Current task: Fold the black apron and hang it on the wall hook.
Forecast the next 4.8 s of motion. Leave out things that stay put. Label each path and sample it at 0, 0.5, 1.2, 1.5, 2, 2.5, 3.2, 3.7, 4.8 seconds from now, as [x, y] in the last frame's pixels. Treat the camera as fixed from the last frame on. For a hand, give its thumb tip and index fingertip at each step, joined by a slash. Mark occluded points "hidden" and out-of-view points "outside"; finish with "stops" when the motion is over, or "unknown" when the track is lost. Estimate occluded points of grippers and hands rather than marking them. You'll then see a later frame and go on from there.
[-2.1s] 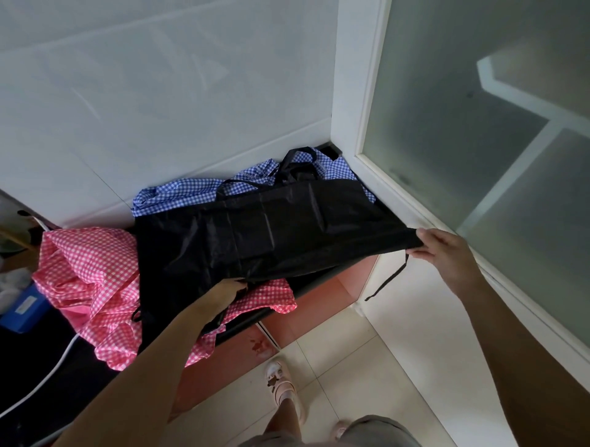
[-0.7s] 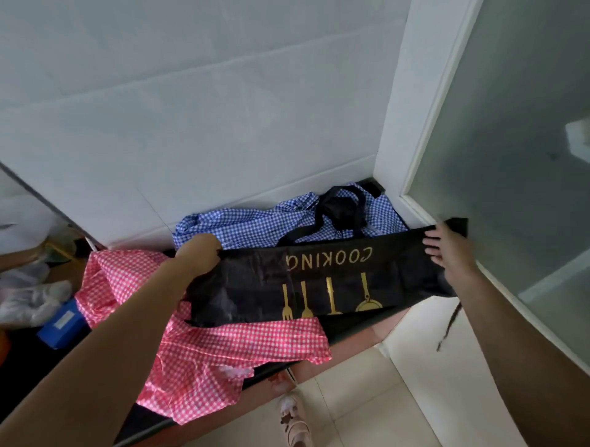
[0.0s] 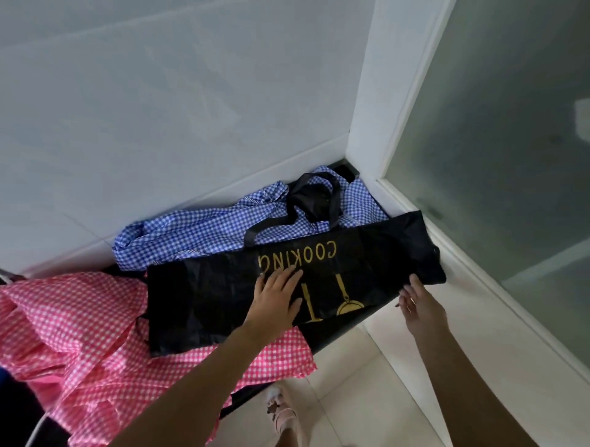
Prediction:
black apron with gold print: [300, 277] [301, 287] [315, 282] [314, 279] [276, 301] [245, 300] [237, 308] [255, 300] [275, 304]
left hand: [301, 293]/[299, 266] [329, 304]/[312, 271] [331, 290]/[307, 249] [328, 291]/[304, 247] [176, 249]/[225, 268] [188, 283]/[182, 279] [206, 279]/[209, 287] [206, 313]/[178, 288] [286, 339]/[290, 345]
right hand: [406, 278]/[403, 285] [420, 269]/[419, 276] [408, 274]/[409, 274] [414, 254]/[414, 250] [240, 296]/[237, 260] [239, 340]/[234, 314] [212, 265]/[206, 249] [287, 281]/[292, 277] [346, 306]/[343, 256]

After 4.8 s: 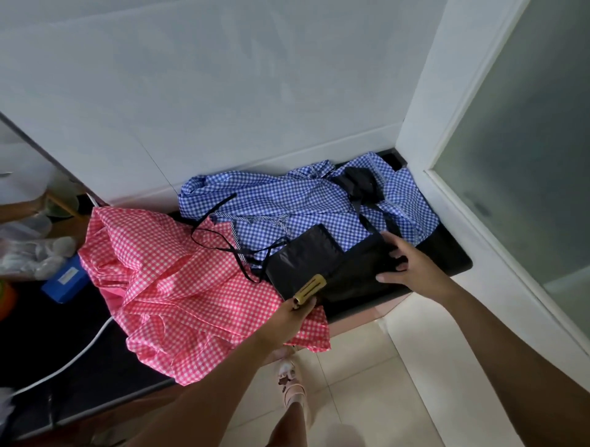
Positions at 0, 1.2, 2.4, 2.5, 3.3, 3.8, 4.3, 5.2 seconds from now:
black apron with gold print: [309, 265] [304, 278] [310, 277] [312, 277] [311, 279] [312, 275] [309, 270] [308, 270]
left hand: [314, 299]/[317, 305] [257, 259]/[251, 283] [293, 262]/[300, 275] [299, 258]/[297, 267] [302, 274]/[306, 268] [300, 280]/[308, 255] [320, 316]/[313, 271] [304, 275]/[297, 280]
right hand: [376, 278]/[379, 234] [311, 296]/[306, 294] [319, 266]/[317, 261] [317, 274]/[320, 270] [305, 280]/[306, 285] [312, 288]/[308, 285] [319, 283]/[315, 282] [316, 271]/[319, 278]

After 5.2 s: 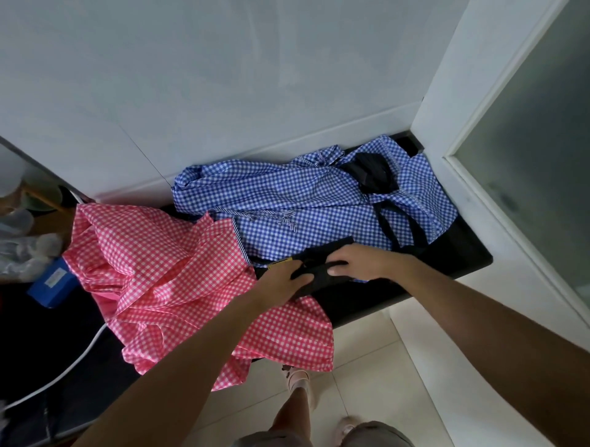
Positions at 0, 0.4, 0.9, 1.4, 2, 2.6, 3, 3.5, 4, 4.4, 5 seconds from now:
black apron with gold print: [318, 269] [316, 270] [312, 263] [320, 258] [322, 240] [335, 157] [370, 137] [386, 101] [380, 113] [414, 96] [453, 101]
left hand: [314, 276]/[306, 280] [307, 255]/[290, 264] [309, 249]/[292, 259] [304, 241]/[294, 224] [333, 243]/[322, 241] [341, 139]/[351, 146] [377, 125]/[390, 135] [382, 104]/[401, 106] [369, 133]/[389, 116] [402, 114]/[424, 102] [426, 113]/[456, 102]
right hand: [327, 271]/[330, 278] [324, 250]/[330, 255] [326, 246]/[335, 246] [334, 248]/[349, 241] [335, 218]/[344, 206] [371, 168]/[336, 140] [367, 155]/[363, 147] [388, 105]/[384, 121] [372, 148]/[374, 96] [414, 123]/[409, 102] [472, 106]/[487, 87]

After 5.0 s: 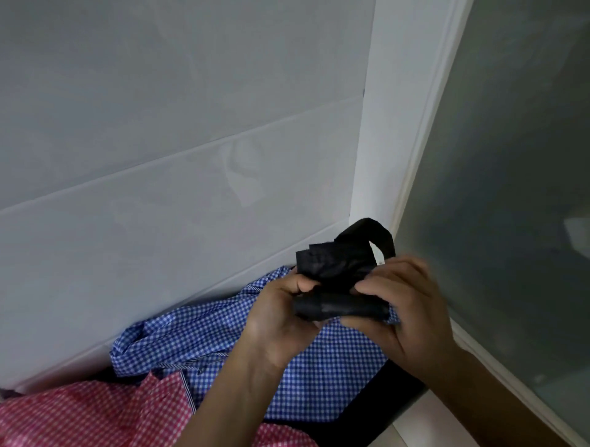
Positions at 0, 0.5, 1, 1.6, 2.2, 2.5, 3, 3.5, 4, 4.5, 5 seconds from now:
black apron with gold print: [339, 284] [341, 287] [324, 293] [300, 272] [250, 275] [250, 275] [258, 253] [337, 304] [334, 329] [326, 312] [339, 276]
left hand: [324, 288]/[350, 269] [344, 279]/[338, 274] [324, 284]/[317, 283] [281, 260]/[294, 264] [251, 277]/[255, 265] [250, 271]/[252, 265] [245, 247]/[258, 244] [341, 288]/[331, 282] [343, 318]/[340, 308] [334, 324]/[327, 305] [340, 261]/[347, 265]
right hand: [345, 308]/[358, 280] [348, 270]/[350, 265] [347, 272]/[354, 287] [306, 310]/[301, 329] [374, 266]/[368, 274] [348, 288]/[358, 296] [369, 275]/[331, 263] [340, 266]/[327, 252] [347, 239]/[346, 247] [332, 254]/[315, 261] [352, 234]/[333, 227]

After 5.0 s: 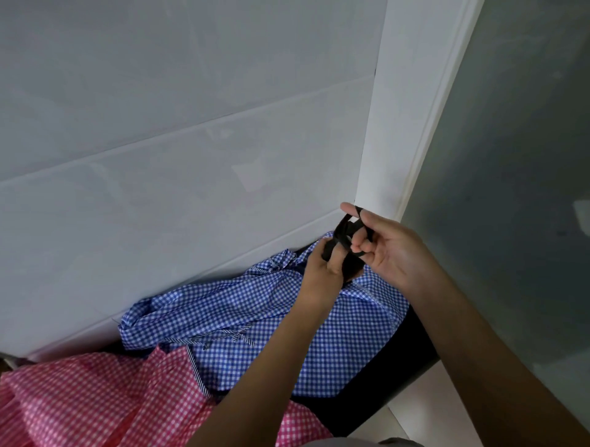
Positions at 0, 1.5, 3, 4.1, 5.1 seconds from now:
black apron with gold print: [345, 255] [337, 243] [236, 79] outside outside
left hand: [347, 241]/[353, 246] [338, 258]/[347, 213] [233, 76]/[259, 79] outside outside
right hand: [359, 214]/[340, 207] [350, 232]/[345, 235] [254, 109]/[285, 105] outside outside

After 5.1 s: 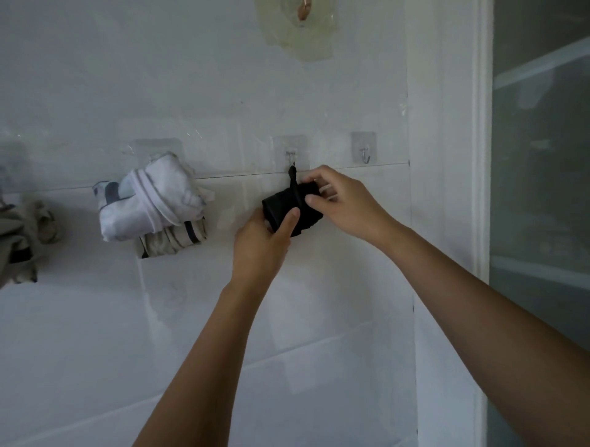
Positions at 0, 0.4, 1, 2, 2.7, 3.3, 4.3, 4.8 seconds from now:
black apron with gold print: [293, 208] [307, 209] stops
bundled black apron with gold print: hidden hidden hidden outside outside outside [321, 398] [365, 401]
left hand: [295, 205]/[289, 212] [303, 193]/[281, 221] [304, 231]/[275, 265] outside outside outside [314, 382]/[316, 377] [373, 391]/[366, 374]
right hand: [308, 196]/[303, 182] [313, 203]/[309, 189] [329, 213]/[333, 190] outside outside outside outside outside/[384, 394]

